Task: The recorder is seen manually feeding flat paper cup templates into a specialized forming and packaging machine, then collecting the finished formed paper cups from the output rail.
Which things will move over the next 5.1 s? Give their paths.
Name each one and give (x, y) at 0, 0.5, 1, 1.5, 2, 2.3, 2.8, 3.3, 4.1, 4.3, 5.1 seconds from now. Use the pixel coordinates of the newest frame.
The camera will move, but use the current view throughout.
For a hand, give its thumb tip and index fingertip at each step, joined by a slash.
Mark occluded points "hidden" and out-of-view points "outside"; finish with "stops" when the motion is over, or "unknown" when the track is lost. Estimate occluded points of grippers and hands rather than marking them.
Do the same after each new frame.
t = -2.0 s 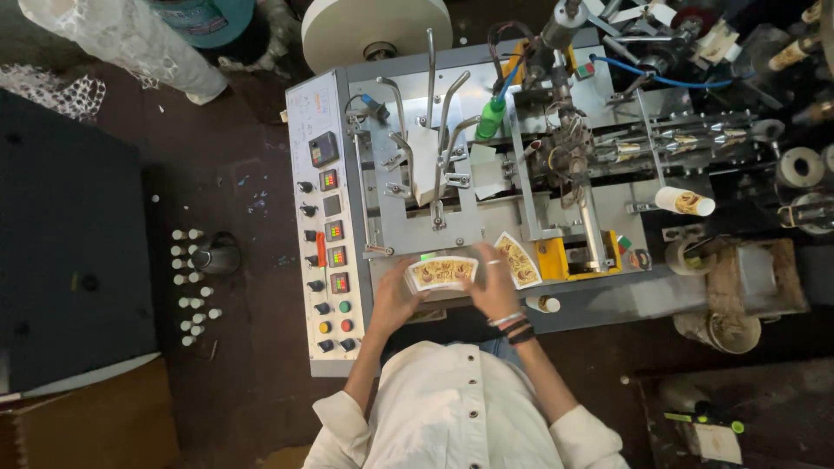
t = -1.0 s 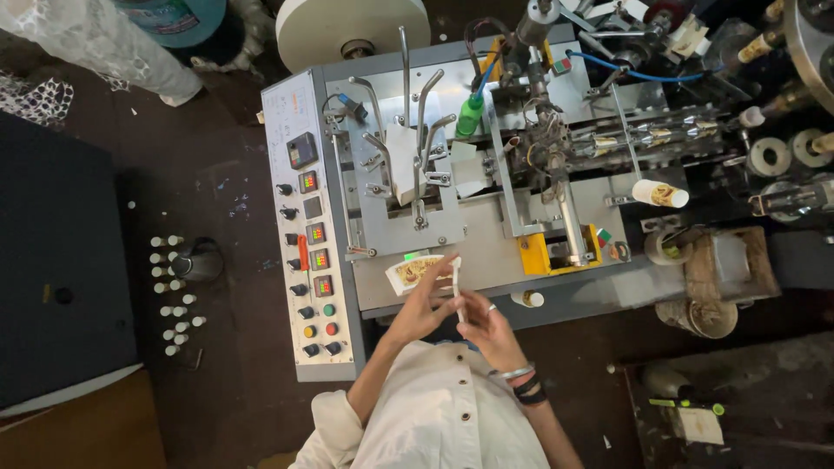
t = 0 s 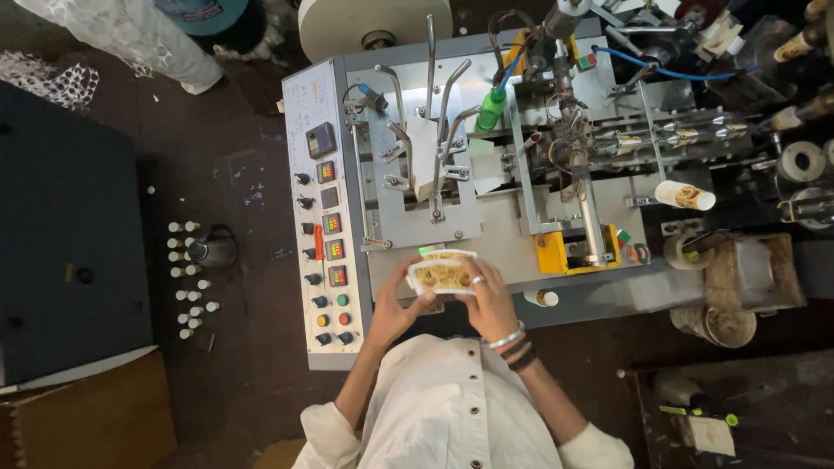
thick stack of paper cup blanks: (446, 257) (438, 272) (458, 283) (491, 267) (499, 269) (498, 268) (508, 261) (498, 271) (498, 267) (498, 273) (520, 262)
left hand: (433, 294)/(419, 259) (432, 298)/(417, 253) (439, 303)/(444, 258) (476, 290)/(474, 246) (492, 290)/(475, 243) (487, 287)/(477, 238) (486, 287)/(477, 233) (492, 275)/(484, 244) (487, 284)/(484, 241) (478, 289)/(485, 252) (548, 321)/(556, 273)
right hand: (457, 295)/(463, 259) (453, 295)/(452, 249) (461, 317)/(464, 263) (484, 297)/(506, 257) (534, 294)/(573, 246) (503, 287)/(546, 241) (492, 284)/(540, 249) (492, 335)/(503, 301) (481, 307)/(521, 239) (488, 304)/(518, 241) (486, 324)/(486, 302)

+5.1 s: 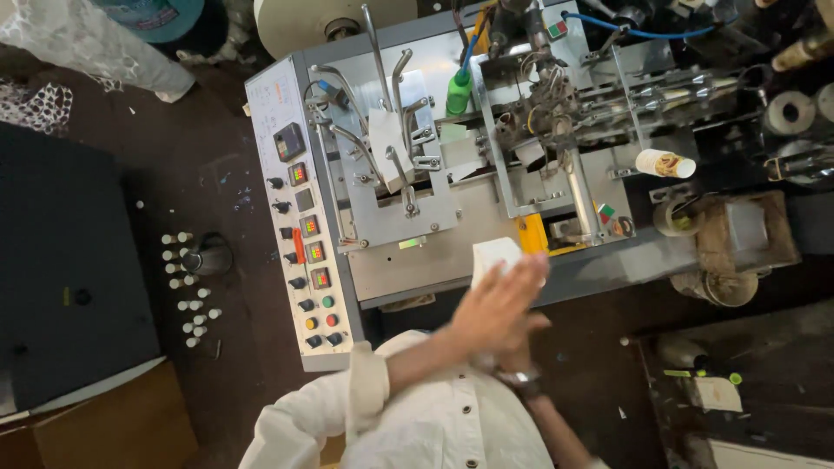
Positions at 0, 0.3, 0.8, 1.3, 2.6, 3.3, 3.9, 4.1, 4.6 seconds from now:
thick stack of paper cup blanks: (495, 259) (491, 276) (466, 283) (489, 257) (478, 261) stops
left hand: (531, 314)/(535, 265) (501, 285)/(491, 247) (464, 233)/(486, 222) (461, 277)/(474, 229) (481, 276)/(468, 233) (478, 282)/(461, 231) (477, 283)/(462, 233) (477, 284)/(465, 236) (475, 283)/(468, 241)
right hand: (476, 315)/(475, 292) (469, 304)/(477, 278) (467, 328)/(493, 280) (494, 282)/(514, 238) (472, 298)/(513, 243) (494, 269)/(493, 254) (487, 256)/(487, 249) (487, 260)/(483, 247) (543, 266)/(543, 257)

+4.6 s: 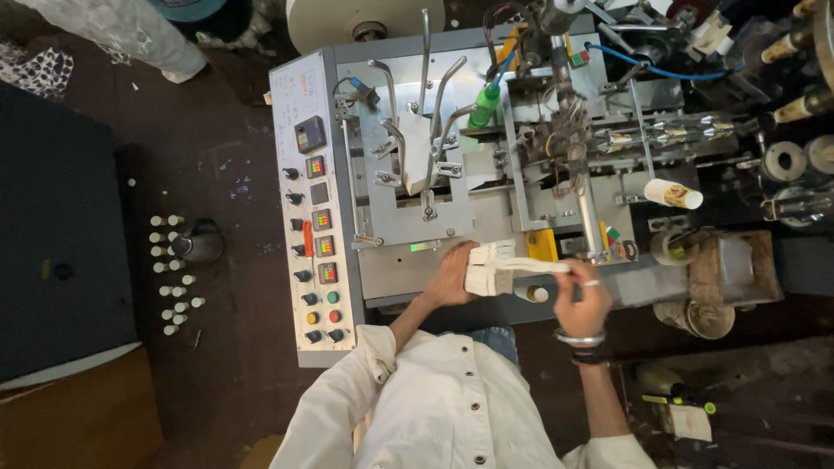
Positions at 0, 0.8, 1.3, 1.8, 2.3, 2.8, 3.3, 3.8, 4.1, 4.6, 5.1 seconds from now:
thick stack of paper cup blanks: (489, 270) (480, 270) (474, 297) (498, 136) (400, 103) (420, 136) stops
small bundle of printed cup blanks: (532, 266) (504, 256) (504, 256) (504, 256) (504, 256) (508, 234) (493, 270) (490, 297) (495, 301) (489, 305) (496, 303)
left hand: (482, 288)/(478, 246) (477, 284)/(471, 253) (459, 304)/(461, 270) (425, 69)/(434, 0) (372, 100)/(397, 74) (426, 253)/(426, 252) (493, 276)/(478, 243) (495, 309)/(465, 258) (486, 302)/(479, 283) (475, 296)/(475, 289) (475, 298)/(472, 289)
right hand: (556, 275)/(557, 265) (521, 281)/(539, 277) (523, 293)/(505, 279) (527, 172)/(515, 132) (422, 133)/(422, 144) (496, 261)/(527, 238) (482, 293)/(502, 268) (501, 316)/(494, 309) (506, 317)/(508, 307) (511, 316)/(503, 308) (512, 312)/(514, 298)

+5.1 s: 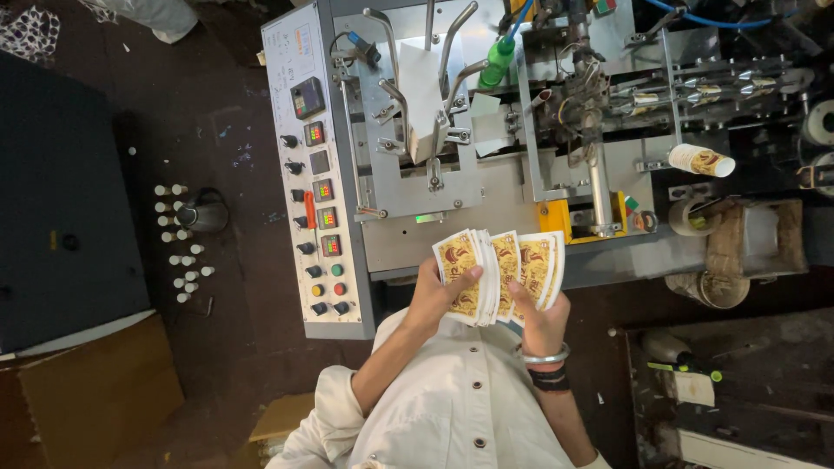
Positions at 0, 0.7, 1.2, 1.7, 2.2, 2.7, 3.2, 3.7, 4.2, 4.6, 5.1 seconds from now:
right hand: (515, 285)/(518, 270) (525, 282)/(523, 269) (531, 283)/(529, 266) (521, 281)/(526, 265) (525, 279)/(536, 263) (535, 279)/(541, 263) (557, 280)/(541, 262) (541, 283)/(530, 272) (536, 281)/(532, 267) (540, 281)/(535, 267) (534, 282)/(529, 272)

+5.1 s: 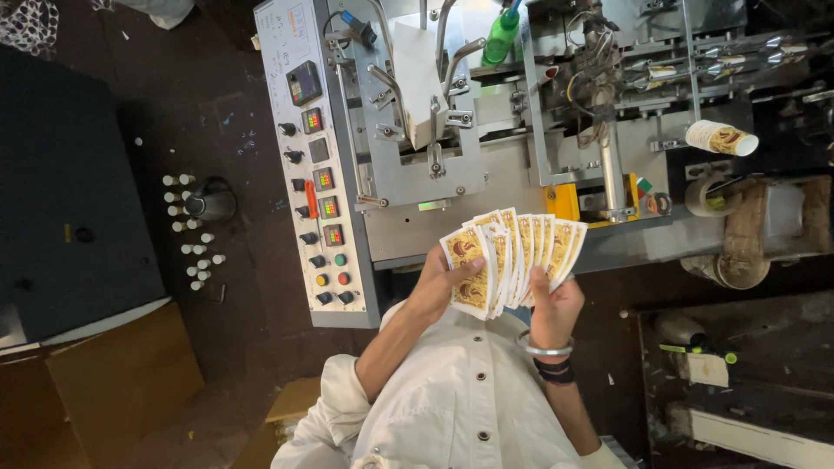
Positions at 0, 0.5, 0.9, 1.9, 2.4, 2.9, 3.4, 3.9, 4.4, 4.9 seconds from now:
right hand: (537, 271)/(533, 261) (539, 271)/(539, 261) (539, 274)/(549, 249) (535, 270)/(552, 249) (501, 286)/(499, 257) (511, 282)/(510, 255) (516, 279)/(528, 251) (508, 279)/(509, 252) (515, 275)/(526, 251) (527, 275)/(528, 252)

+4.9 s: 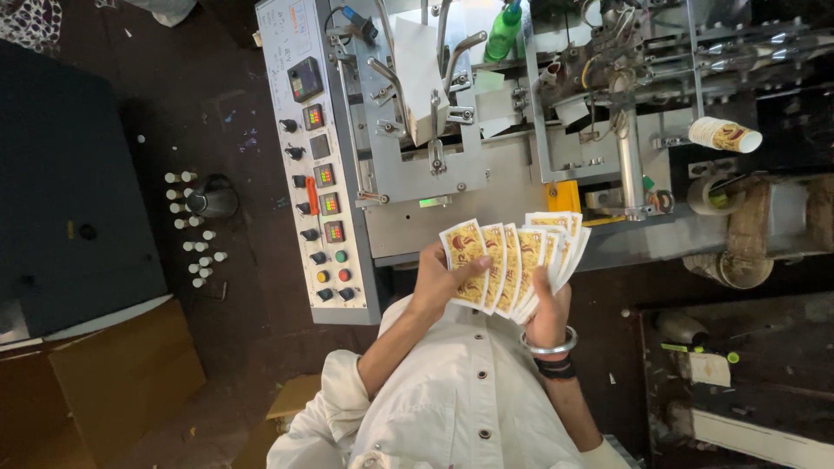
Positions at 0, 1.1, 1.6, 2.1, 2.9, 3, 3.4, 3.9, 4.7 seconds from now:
small bundle of printed cup blanks: (513, 267) (511, 267) (508, 267) (514, 270) (503, 262) (491, 258) (486, 257) (473, 264) (470, 276)
left hand: (487, 262)/(482, 252) (493, 269)/(489, 252) (486, 263)/(482, 246) (489, 269)/(486, 252) (485, 259)/(487, 241) (494, 263)/(496, 244) (512, 280)/(471, 212) (484, 247)/(476, 222) (489, 254)/(500, 236)
right hand: (529, 272)/(530, 249) (521, 270)/(523, 249) (534, 270)/(528, 250) (532, 272)/(535, 249) (518, 281)/(509, 256) (484, 288)/(488, 259) (471, 296)/(490, 248) (482, 308)/(497, 267) (519, 295)/(504, 292)

